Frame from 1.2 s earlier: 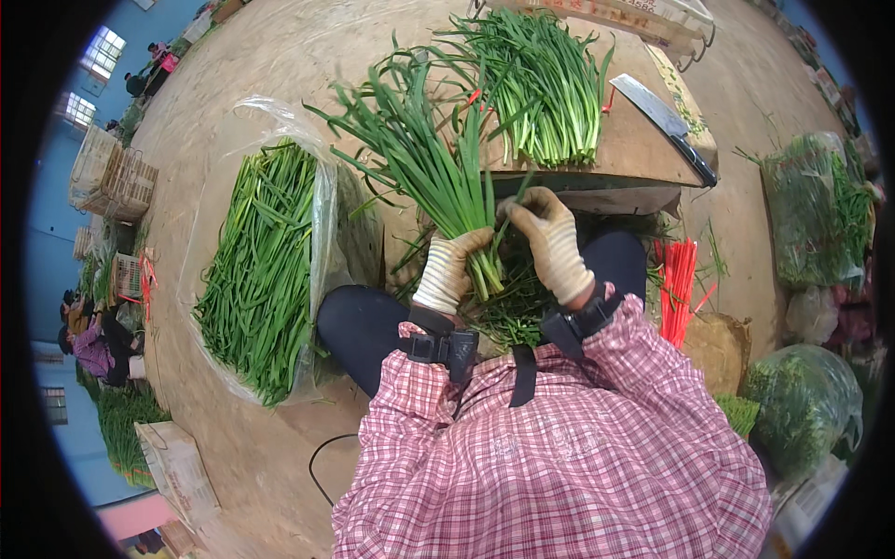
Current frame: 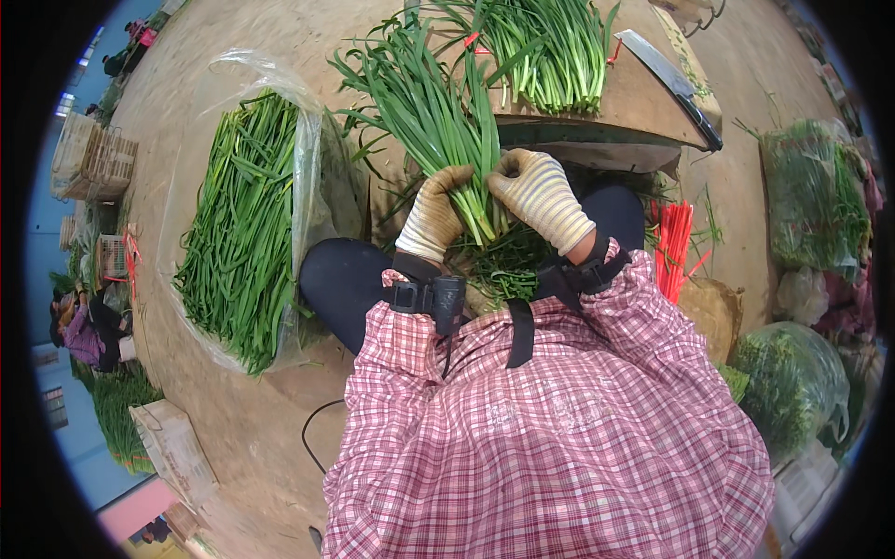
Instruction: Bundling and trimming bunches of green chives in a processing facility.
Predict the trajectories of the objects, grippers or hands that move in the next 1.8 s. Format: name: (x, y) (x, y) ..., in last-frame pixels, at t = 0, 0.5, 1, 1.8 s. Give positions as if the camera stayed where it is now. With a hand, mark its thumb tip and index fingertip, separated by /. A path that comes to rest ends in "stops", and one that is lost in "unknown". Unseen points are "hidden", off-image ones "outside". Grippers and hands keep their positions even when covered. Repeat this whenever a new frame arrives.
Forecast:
bunch of green chives: (441, 133) (435, 121) (395, 85) (358, 73)
left hand: (457, 171)/(466, 166) (474, 154)/(490, 144) (427, 95)/(449, 87) (413, 79)/(426, 72)
right hand: (485, 178)/(501, 179) (504, 191)/(502, 181) (533, 223)/(526, 215) (509, 151)/(506, 141)

